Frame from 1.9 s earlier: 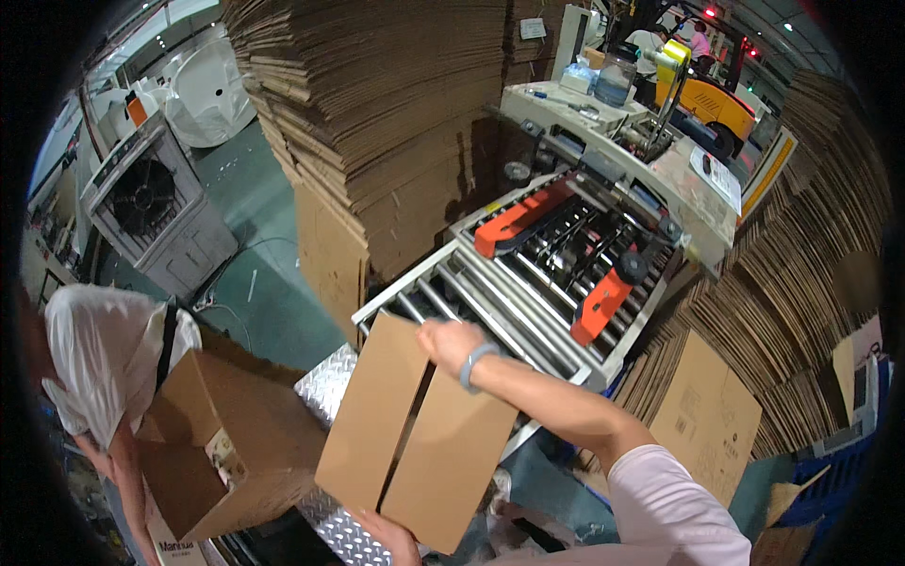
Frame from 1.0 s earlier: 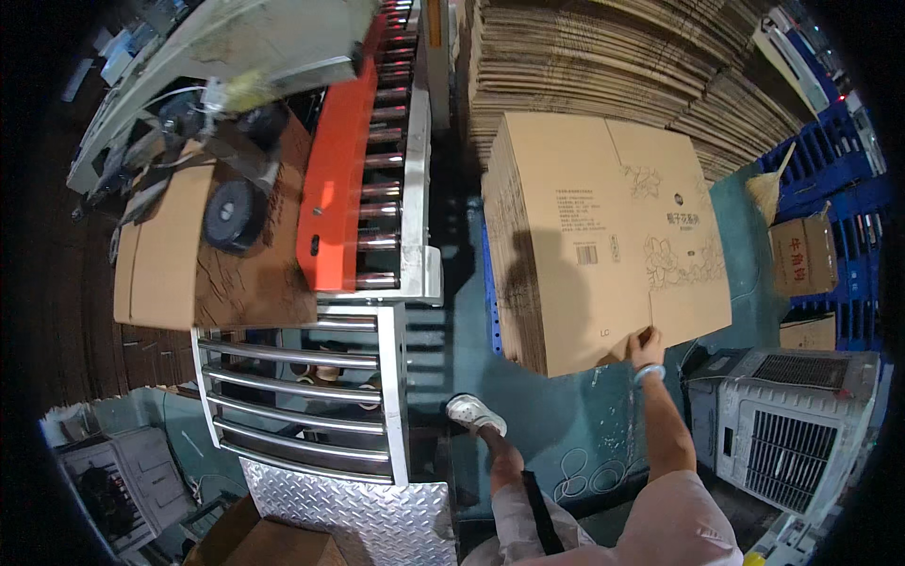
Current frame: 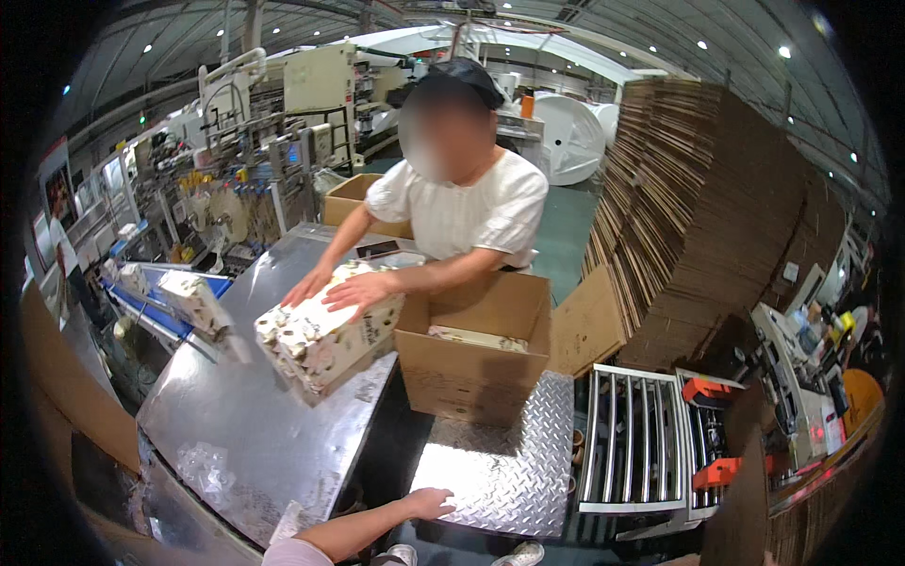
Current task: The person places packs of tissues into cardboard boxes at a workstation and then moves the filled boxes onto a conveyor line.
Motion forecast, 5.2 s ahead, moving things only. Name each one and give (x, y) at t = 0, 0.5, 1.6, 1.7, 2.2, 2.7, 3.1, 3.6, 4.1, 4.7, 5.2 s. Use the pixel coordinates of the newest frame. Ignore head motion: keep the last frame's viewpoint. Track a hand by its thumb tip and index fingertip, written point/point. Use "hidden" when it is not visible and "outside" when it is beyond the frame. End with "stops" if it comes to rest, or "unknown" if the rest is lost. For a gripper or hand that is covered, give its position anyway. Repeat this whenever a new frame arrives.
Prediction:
brown cardboard box: (741, 488) (500, 437) (463, 449) (454, 441) (483, 446) (492, 424) (459, 435) (482, 447) (447, 438) (469, 429) (454, 435)
floral tissue pack: hidden (225, 314) (225, 314) (225, 314) (225, 314) (225, 314) (225, 314) (245, 322) (284, 352) (455, 477) (385, 458)
left hand: (456, 511)/(452, 496) (443, 441)/(442, 399) (488, 374)/(499, 338) (484, 358)/(492, 321) (418, 361)/(414, 362) (539, 416)/(542, 410) (303, 296)/(289, 282) (263, 337)/(261, 331) (270, 387)/(274, 329) (443, 499)/(482, 479) (330, 312)/(324, 298)
right hand: (761, 560)/(762, 537) (566, 427)/(574, 387) (473, 481)/(478, 486) (492, 457)/(486, 455) (539, 432)/(553, 397) (593, 413)/(603, 392) (546, 427)/(562, 401) (577, 430)/(586, 408) (545, 432)/(553, 405) (548, 422)/(561, 403) (566, 431)/(571, 420)

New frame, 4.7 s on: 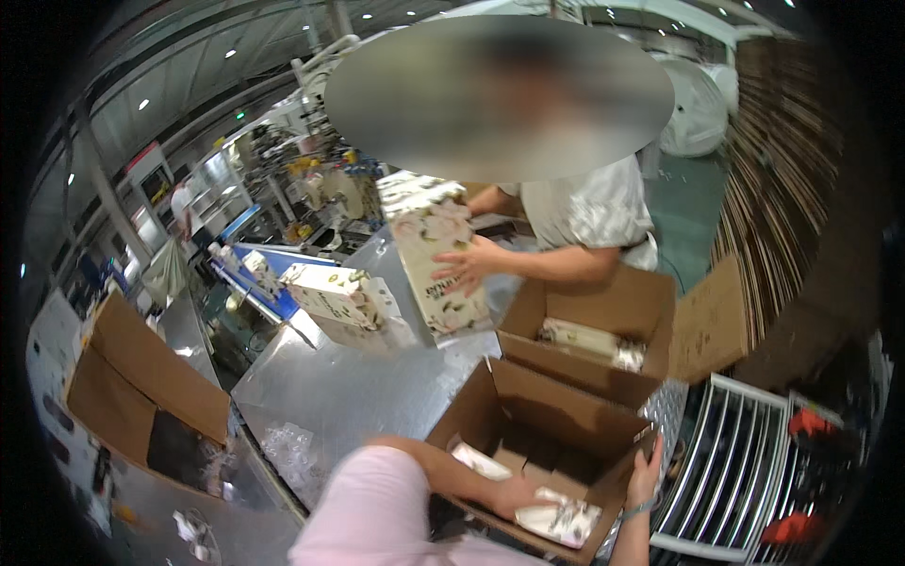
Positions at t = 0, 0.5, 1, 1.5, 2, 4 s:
brown cardboard box: (544, 453) (565, 454) (522, 454) stops
floral tissue pack: (523, 495) (447, 473) hidden hidden hidden hidden
floral tissue pack: (337, 297) (337, 297) (379, 340) (415, 374) (407, 353) hidden
floral tissue pack: (263, 272) (263, 272) (263, 272) (286, 299) (309, 324) hidden
floral tissue pack: hidden (211, 258) (211, 258) (211, 258) (211, 258) (288, 308)
left hand: (509, 512)/(554, 498) (413, 314)/(409, 299) (395, 336)/(393, 323) (336, 311)/(329, 309) (344, 371)/(351, 348) (340, 296)/(329, 295)
right hand: (635, 451)/(655, 430) (655, 459)/(665, 445) (461, 359)/(471, 332) (404, 365)/(418, 352) (389, 375)/(407, 343) (544, 449)/(548, 437)

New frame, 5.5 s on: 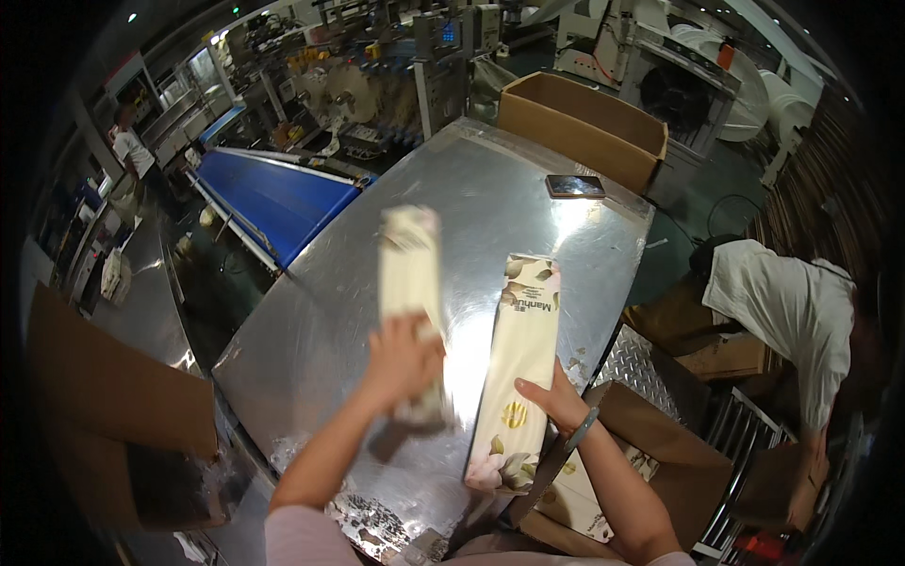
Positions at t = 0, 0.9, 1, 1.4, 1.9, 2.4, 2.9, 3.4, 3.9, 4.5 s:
floral tissue pack: (516, 375) (677, 498) (656, 512) (594, 530) (577, 519) stops
floral tissue pack: (412, 311) (729, 476) (719, 489) (622, 493) (602, 480) stops
small clear plastic packet: hidden hidden hidden hidden hidden (301, 447) (294, 446) (552, 490) (603, 485) (592, 501)
left hand: (438, 353)/(432, 337) (639, 543)/(669, 444) (655, 520)/(680, 444) (627, 499)/(629, 469) (580, 470)/(588, 445) (306, 430)/(298, 422) (308, 440)/(295, 435) (519, 478)/(534, 466) (604, 474)/(599, 482) (571, 489)/(568, 486)
right hand: (516, 384)/(534, 352) (615, 564)/(594, 543) outside/(592, 541) (618, 520)/(594, 513) (589, 508)/(618, 460) (598, 509)/(620, 457) (598, 505)/(615, 461) (584, 509)/(588, 454) (614, 487)/(617, 490) (616, 499)/(617, 509)

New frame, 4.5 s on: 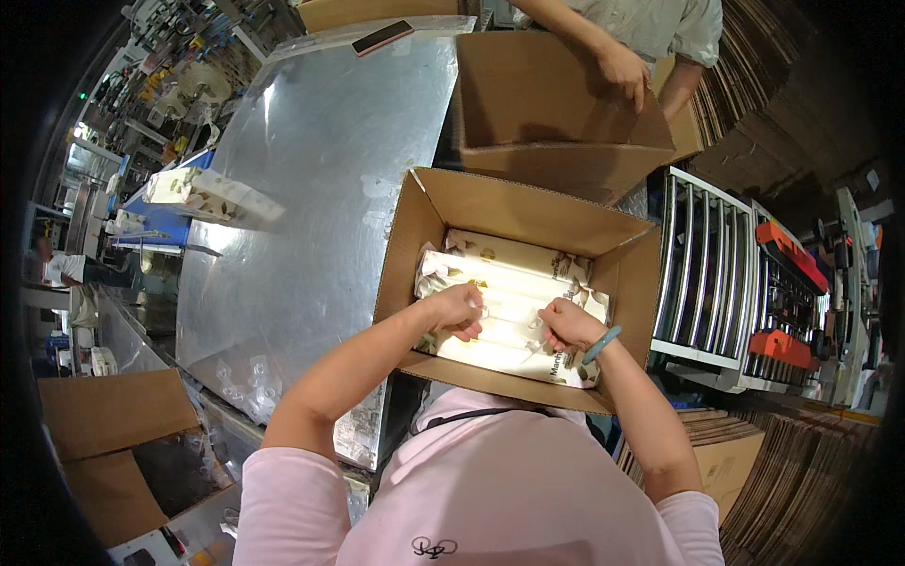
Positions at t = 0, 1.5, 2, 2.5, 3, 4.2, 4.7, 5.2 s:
left hand: (480, 313)/(478, 311) (518, 311)/(507, 296) (259, 355)/(241, 345) (278, 403)/(252, 404) (253, 363)/(227, 369) (244, 379)/(236, 379) unknown
right hand: (536, 311)/(545, 322) (557, 345)/(559, 324) (519, 327)/(509, 293) (493, 294)/(499, 249) (502, 288)/(508, 244) (490, 290)/(507, 259) (472, 306)/(485, 265) (466, 310)/(479, 265)

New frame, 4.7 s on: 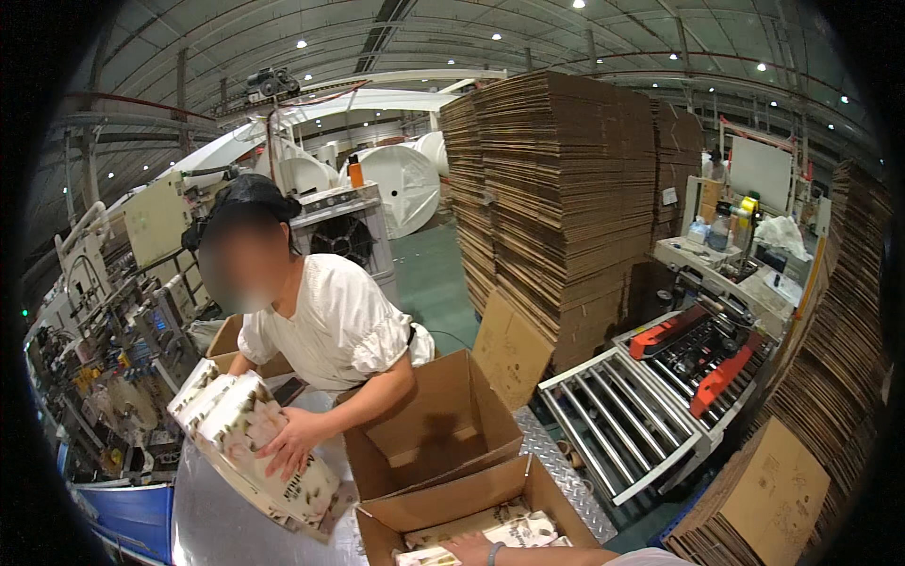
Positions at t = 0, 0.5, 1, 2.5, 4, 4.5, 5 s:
brown cardboard box: (474, 521) (474, 521) (474, 521) (474, 521) (474, 521) (474, 521) (459, 550)
floral tissue pack: hidden hidden hidden hidden (463, 505) (450, 509) (428, 514)
right hand: outside/(439, 544) outside/(434, 547) outside/(439, 544) outside (534, 488)/(532, 451) (539, 485)/(537, 453) outside/(537, 533)

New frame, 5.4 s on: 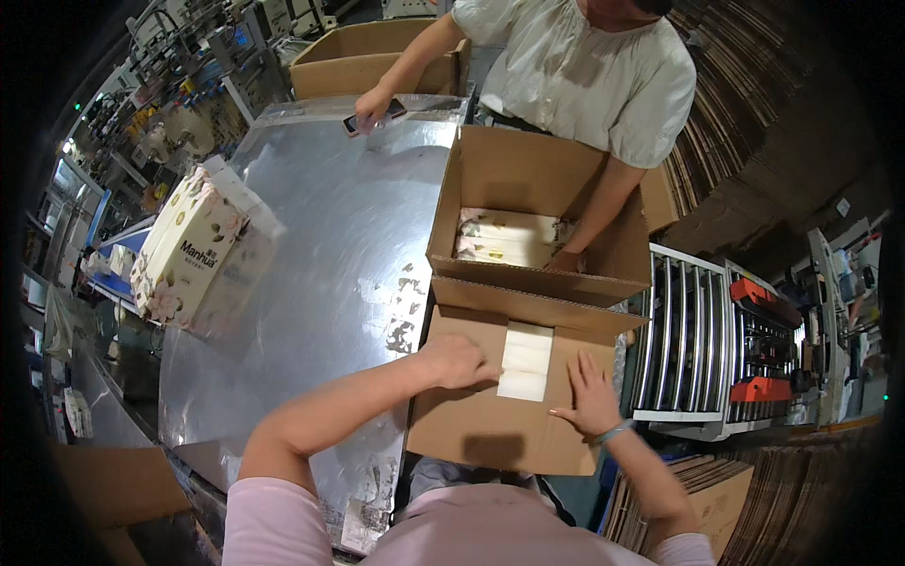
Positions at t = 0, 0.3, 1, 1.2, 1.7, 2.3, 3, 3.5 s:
brown cardboard box: (516, 382) (534, 391) (715, 356) (777, 334) (805, 342) (796, 346) (796, 346) hidden
brown cardboard box: (714, 507) (714, 507) (714, 507) (714, 507) (714, 507) (730, 481) (764, 434) (628, 425)
left hand: (499, 379)/(488, 354) (495, 392)/(497, 363) (572, 382)/(544, 373) (685, 344)/(667, 324) (720, 296)/(708, 297) (598, 404)/(583, 397) (534, 437)/(525, 426) (559, 488)/(582, 452)
right hand: (558, 412)/(568, 374) (615, 399)/(613, 389) (713, 321)/(709, 328) (760, 304)/(766, 299) (776, 344)/(783, 336) (679, 455)/(685, 448) (739, 507)/(752, 493) (677, 470)/(658, 446)

